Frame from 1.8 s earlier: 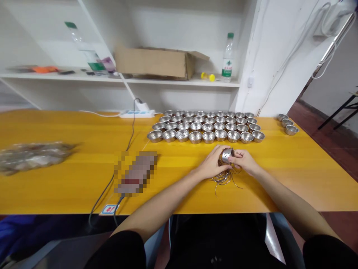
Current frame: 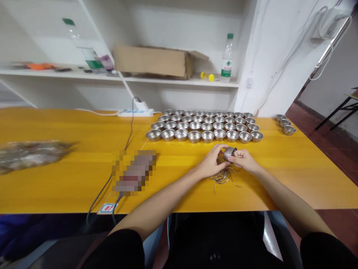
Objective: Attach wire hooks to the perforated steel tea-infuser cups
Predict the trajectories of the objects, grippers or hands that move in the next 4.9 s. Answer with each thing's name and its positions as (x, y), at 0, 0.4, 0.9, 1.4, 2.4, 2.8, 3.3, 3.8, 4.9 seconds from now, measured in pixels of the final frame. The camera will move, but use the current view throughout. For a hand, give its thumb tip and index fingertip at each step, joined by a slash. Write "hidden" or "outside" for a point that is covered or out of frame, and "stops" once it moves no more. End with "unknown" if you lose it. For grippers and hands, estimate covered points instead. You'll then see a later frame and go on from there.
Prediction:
perforated steel infuser cup: (229, 154) (230, 154) (232, 153) (229, 153) (279, 144) (283, 141) (299, 145) (296, 143) (293, 141)
left hand: (229, 163)/(228, 148) (228, 164)/(228, 149) (228, 163)/(228, 148) (228, 163)/(228, 148) (227, 162)/(228, 148) (229, 164)/(231, 153) (229, 165)/(232, 158) (230, 166)/(232, 160) (230, 166)/(231, 163)
right hand: (227, 158)/(242, 159) (227, 158)/(243, 158) (229, 156)/(245, 159) (228, 155)/(239, 160) (266, 136)/(274, 132) (273, 135)/(278, 135) (285, 140)/(289, 138) (283, 141)/(283, 139) unknown

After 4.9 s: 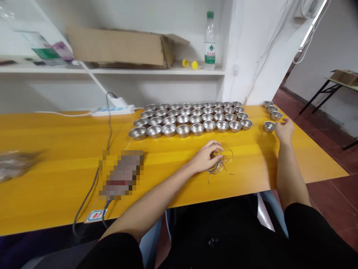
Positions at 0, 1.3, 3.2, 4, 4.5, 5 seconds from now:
perforated steel infuser cup: (246, 124) (246, 124) (247, 124) (225, 131) (213, 143) (213, 144)
left hand: (222, 156)/(223, 152) (221, 157)/(223, 153) (222, 157)/(223, 153) (222, 152)/(213, 129) (217, 150)/(213, 132) (217, 150)/(213, 131)

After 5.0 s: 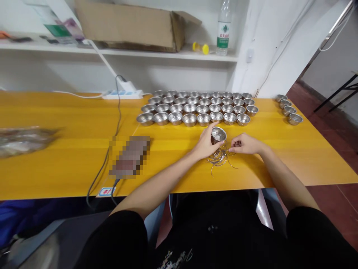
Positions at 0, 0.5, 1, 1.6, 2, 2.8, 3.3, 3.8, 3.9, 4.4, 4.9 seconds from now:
perforated steel infuser cup: (218, 136) (217, 135) (216, 134) (219, 136) (219, 136) (218, 135) (220, 136) (221, 138) (221, 139) (223, 141) (224, 143)
thin curved wire hook: (230, 152) (230, 146) (232, 136) (232, 135) (232, 135) (232, 135) (232, 135) stops
left hand: (222, 142)/(219, 123) (221, 141)/(217, 120) (220, 140)/(215, 120) (223, 143)/(218, 121) (223, 142)/(218, 120) (223, 143)/(218, 120) (223, 143)/(219, 121) (225, 146)/(222, 124) (225, 147)/(223, 124) (227, 151)/(225, 126) (228, 153)/(227, 128)
right hand: (228, 151)/(234, 152) (229, 147)/(234, 149) (234, 132)/(237, 137) (231, 132)/(231, 135) (230, 133)/(230, 135) (230, 133)/(230, 134) (229, 134)/(229, 135) (230, 134)/(229, 135) (230, 134)/(229, 136) (231, 135)/(230, 136) (231, 137)/(232, 139)

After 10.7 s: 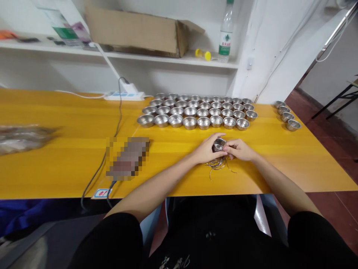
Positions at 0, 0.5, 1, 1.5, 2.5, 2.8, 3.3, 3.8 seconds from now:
perforated steel infuser cup: (219, 146) (220, 145) (219, 146) (221, 152) (222, 155) stops
left hand: (226, 153)/(226, 135) (226, 154)/(226, 135) (227, 151)/(225, 143) (224, 144)/(219, 147) (225, 146)/(222, 148) stops
right hand: (222, 149)/(227, 155) (222, 146)/(228, 154) (224, 145)/(229, 153) (222, 147)/(230, 155) (225, 152)/(231, 160) stops

